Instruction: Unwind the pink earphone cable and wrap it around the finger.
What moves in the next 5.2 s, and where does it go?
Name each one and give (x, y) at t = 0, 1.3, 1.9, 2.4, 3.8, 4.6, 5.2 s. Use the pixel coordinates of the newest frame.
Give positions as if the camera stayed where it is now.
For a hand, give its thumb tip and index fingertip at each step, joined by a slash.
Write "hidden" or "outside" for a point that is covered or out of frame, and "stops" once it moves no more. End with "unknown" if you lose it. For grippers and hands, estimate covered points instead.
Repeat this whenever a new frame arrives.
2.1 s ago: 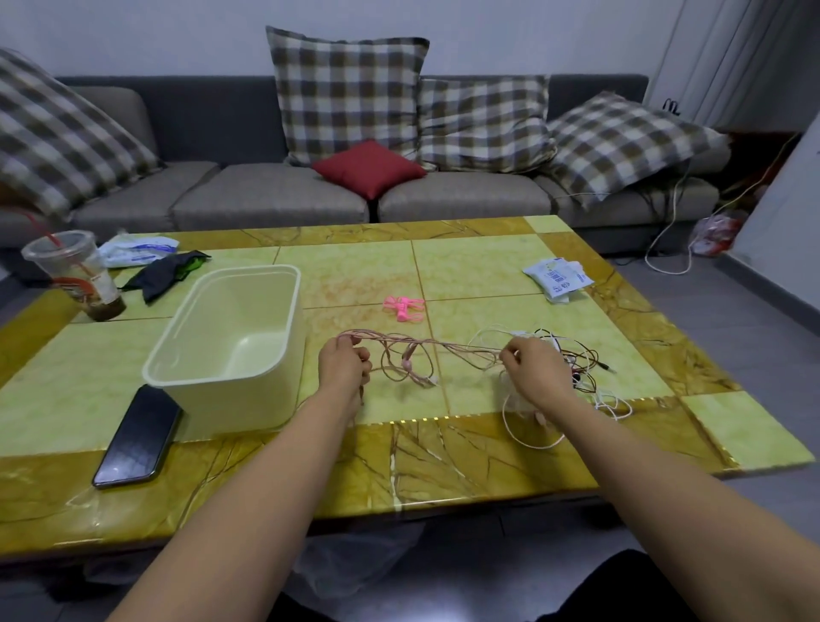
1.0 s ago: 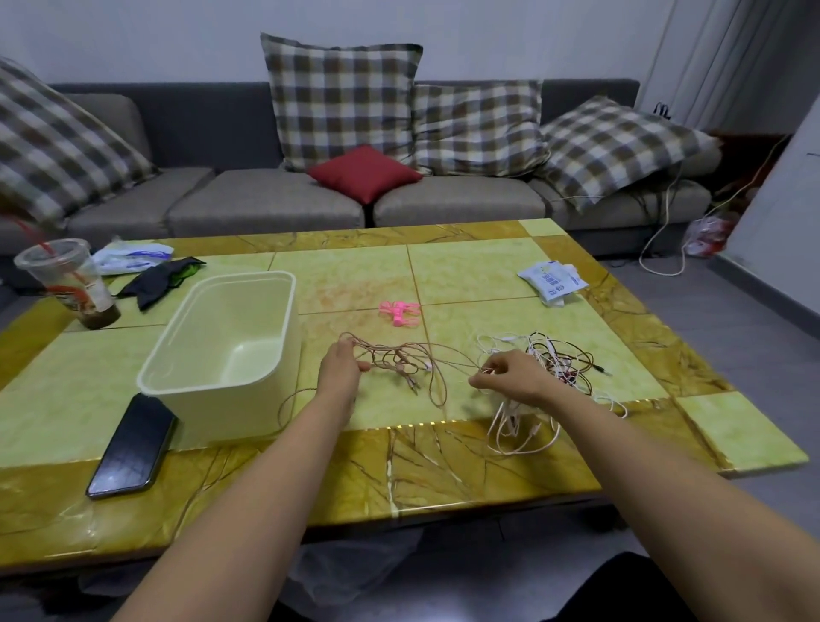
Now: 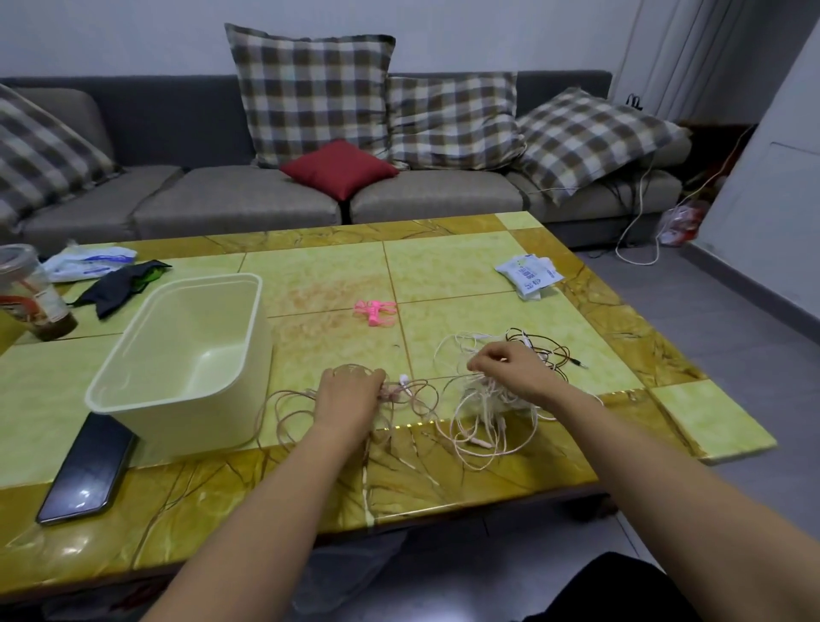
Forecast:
pink earphone cable: (391, 396) (358, 390) (377, 392) (331, 387) (368, 396) (356, 380) (356, 383)
tangled white earphone cables: (493, 405) (469, 404) (454, 403) (467, 379) stops
left hand: (363, 389)/(376, 378) (333, 396)/(333, 360) (374, 400)/(374, 378) (388, 403)/(385, 397) (351, 385)/(362, 386) (359, 409)/(360, 350) (368, 410)/(346, 345)
right hand: (473, 361)/(468, 371) (462, 379)/(460, 390) (455, 359)/(454, 363) (426, 425)/(437, 422) (424, 405)/(414, 391) (431, 346)/(428, 339) (430, 359)/(432, 362)

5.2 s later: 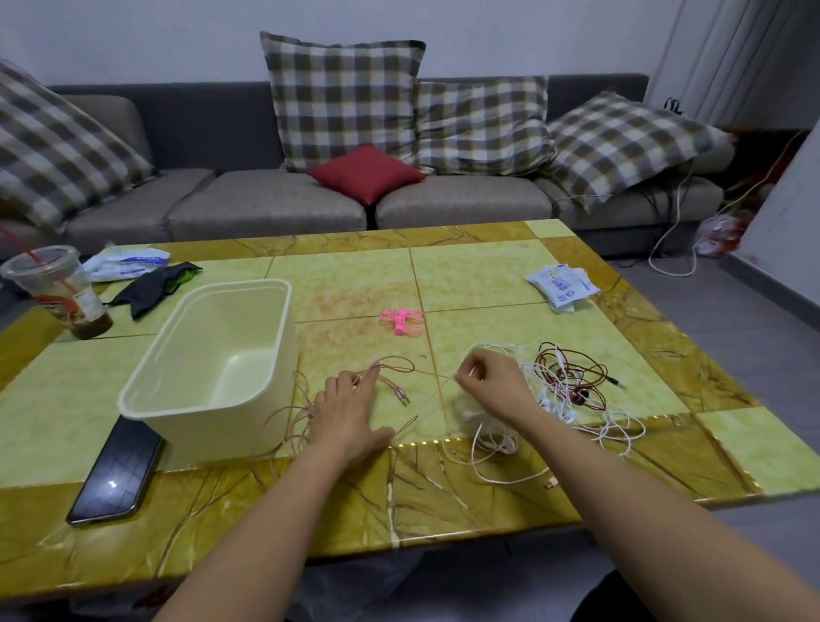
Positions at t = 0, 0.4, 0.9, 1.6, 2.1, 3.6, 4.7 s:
pink earphone cable: (382, 395) (385, 394) (387, 397) (365, 382) (373, 387) (381, 383) (362, 383)
tangled white earphone cables: (519, 426) (504, 412) (485, 409) (503, 396) (520, 398) (533, 415) (514, 434)
left hand: (394, 423)/(373, 355) (389, 387)/(356, 336) (381, 367)/(361, 320) (331, 350)/(332, 360) (347, 350)/(351, 361) (363, 339)/(360, 357) (333, 353)/(335, 374)
right hand: (459, 373)/(462, 376) (557, 339)/(558, 342) (473, 353)/(464, 343) (549, 397)/(547, 407) (406, 391)/(409, 382) (506, 356)/(525, 372) (472, 327)/(474, 347)

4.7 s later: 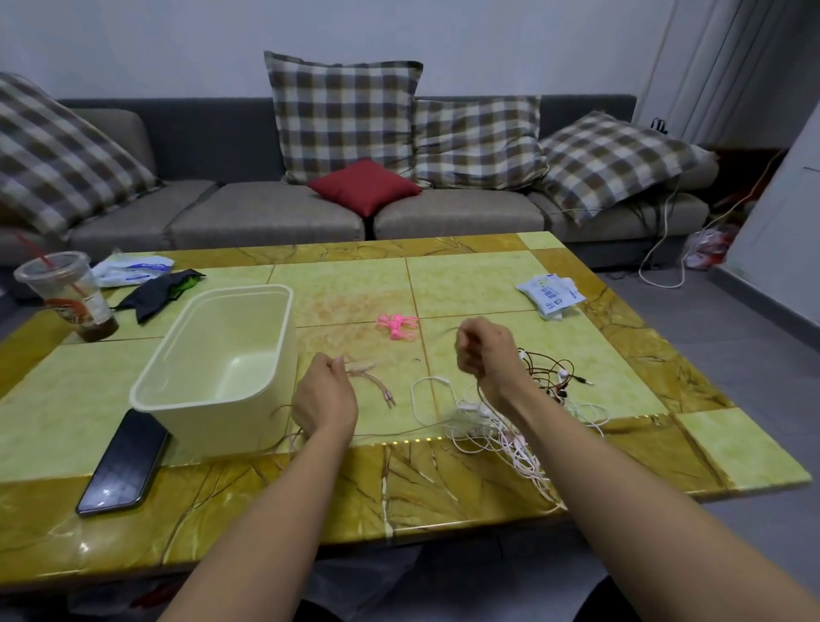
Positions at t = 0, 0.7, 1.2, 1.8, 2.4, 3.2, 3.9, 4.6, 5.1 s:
pink earphone cable: (359, 382) (360, 389) (332, 415) (336, 408) (339, 406) (340, 404) (334, 404) (332, 407) (325, 404)
tangled white earphone cables: (500, 427) (512, 437) (523, 447) (516, 421) (539, 420) (533, 408) (536, 410) (539, 413) (514, 409)
left hand: (332, 354)/(333, 373) (364, 381)/(346, 385) (420, 421)/(435, 405) (399, 357)/(415, 361) (409, 364)/(424, 369) (413, 379)/(427, 391) (407, 379)/(415, 398) (415, 394)/(422, 403) (402, 390)/(404, 400)
right hand: (462, 329)/(463, 346) (492, 376)/(490, 362) (492, 457)/(475, 405) (513, 413)/(513, 386) (457, 395)/(459, 390) (441, 410)/(444, 402) (442, 407)/(462, 414) (462, 421)/(461, 409) (504, 378)/(518, 351)

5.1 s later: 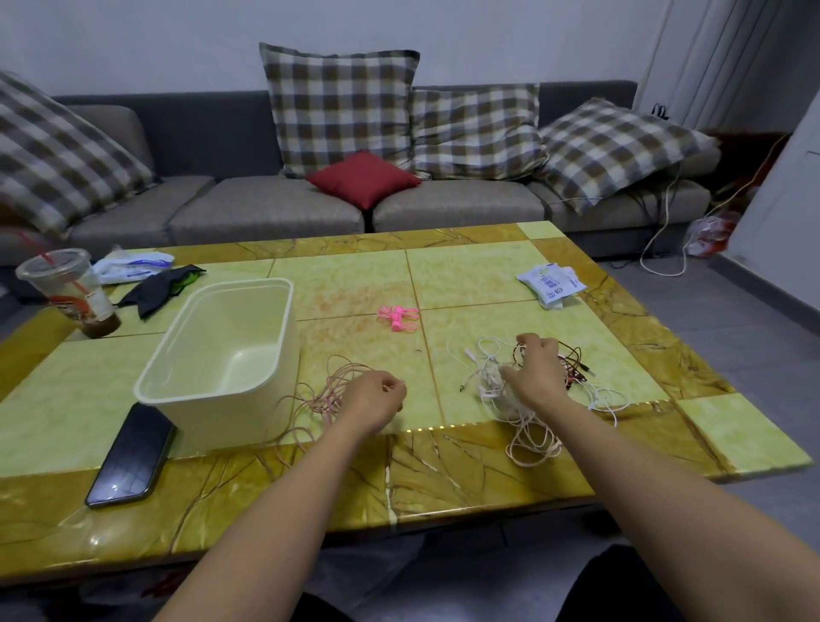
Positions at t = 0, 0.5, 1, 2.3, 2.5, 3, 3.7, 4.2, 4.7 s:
pink earphone cable: (328, 395) (352, 392) (357, 408) (378, 419) (376, 439) (363, 425) (370, 439) (346, 434) (341, 458)
left hand: (404, 380)/(406, 390) (338, 392)/(343, 383) (355, 409)/(362, 401) (353, 425)/(359, 399) (360, 434)/(366, 418) (335, 412)/(333, 406) (298, 425)/(285, 419) (267, 469)/(277, 456) (307, 496)/(306, 493)
right hand: (505, 367)/(519, 340) (395, 434)/(395, 417) (372, 415)/(366, 408) (412, 404)/(411, 357) (387, 458)/(389, 457) (382, 398)/(385, 394) (410, 435)/(420, 434) (348, 470)/(335, 461) (346, 450)/(334, 439)

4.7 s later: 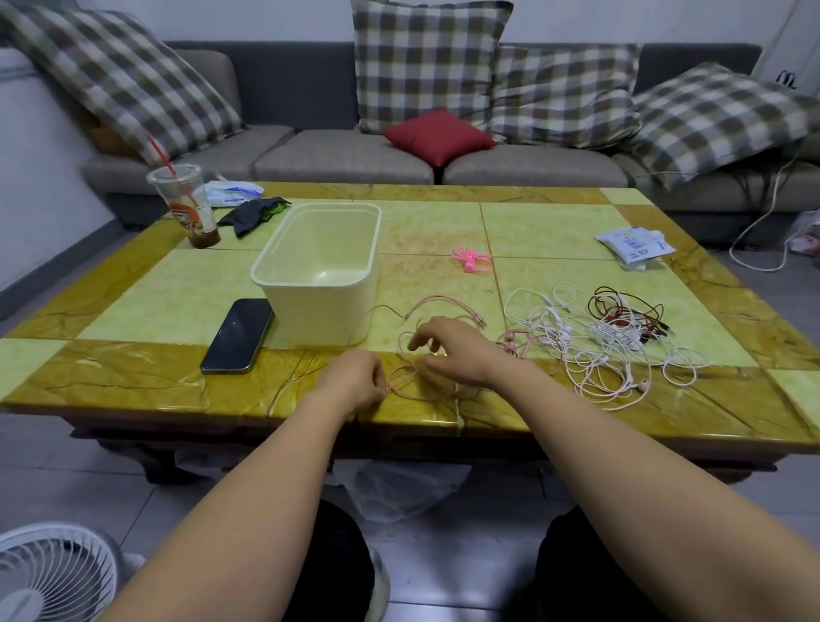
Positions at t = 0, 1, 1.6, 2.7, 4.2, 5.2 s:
pink earphone cable: (416, 365) (481, 348) (500, 358) (506, 351) (509, 359) (536, 333)
left hand: (382, 394)/(382, 389) (421, 293)/(435, 303) (475, 326)/(484, 319) (483, 315)/(481, 322) (457, 315)/(468, 282) (396, 294)/(406, 297)
right hand: (423, 358)/(411, 348) (465, 321)/(484, 340) (481, 322)/(482, 337) (523, 322)/(502, 326) (500, 325)/(495, 341) (587, 308)/(572, 319)

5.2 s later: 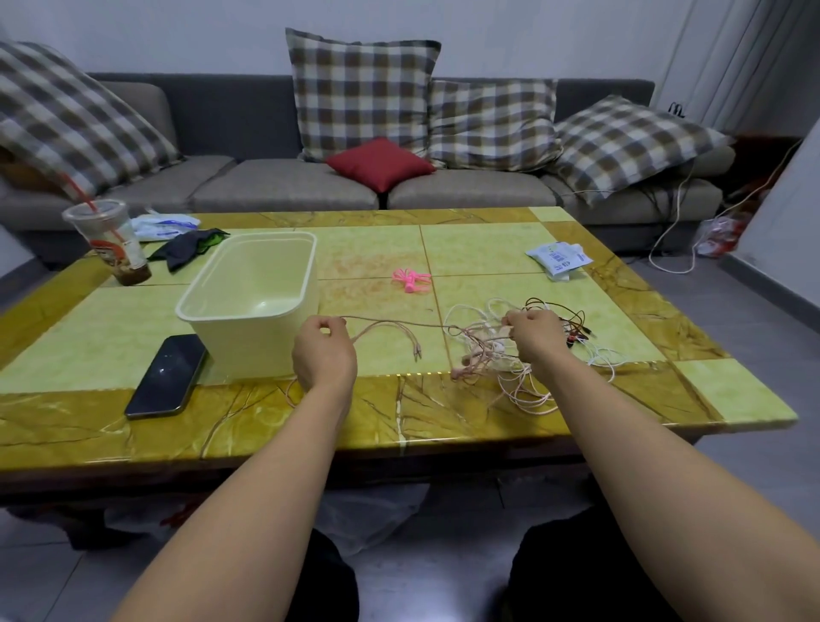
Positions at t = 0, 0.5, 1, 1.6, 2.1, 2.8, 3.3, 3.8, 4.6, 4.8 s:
pink earphone cable: (468, 346) (453, 392) (471, 382) (458, 379) (470, 383) (422, 342) (393, 341) (404, 357) (478, 374) (478, 382)
left hand: (329, 320)/(340, 322) (346, 305)/(358, 305) (380, 338)/(385, 294) (362, 312)/(382, 326) (407, 348)/(417, 292) (391, 322)/(401, 325) (321, 323)/(334, 320) (394, 317)/(403, 326) (321, 322)/(328, 326) (338, 336)/(347, 342)
right hand: (513, 319)/(501, 330) (395, 344)/(385, 361) (429, 336)/(427, 351) (436, 357)/(439, 361) (424, 332)/(431, 350) (445, 319)/(448, 329) (512, 294)/(522, 298) (428, 320)/(415, 293) (445, 340)/(441, 334) (454, 341)/(428, 344)

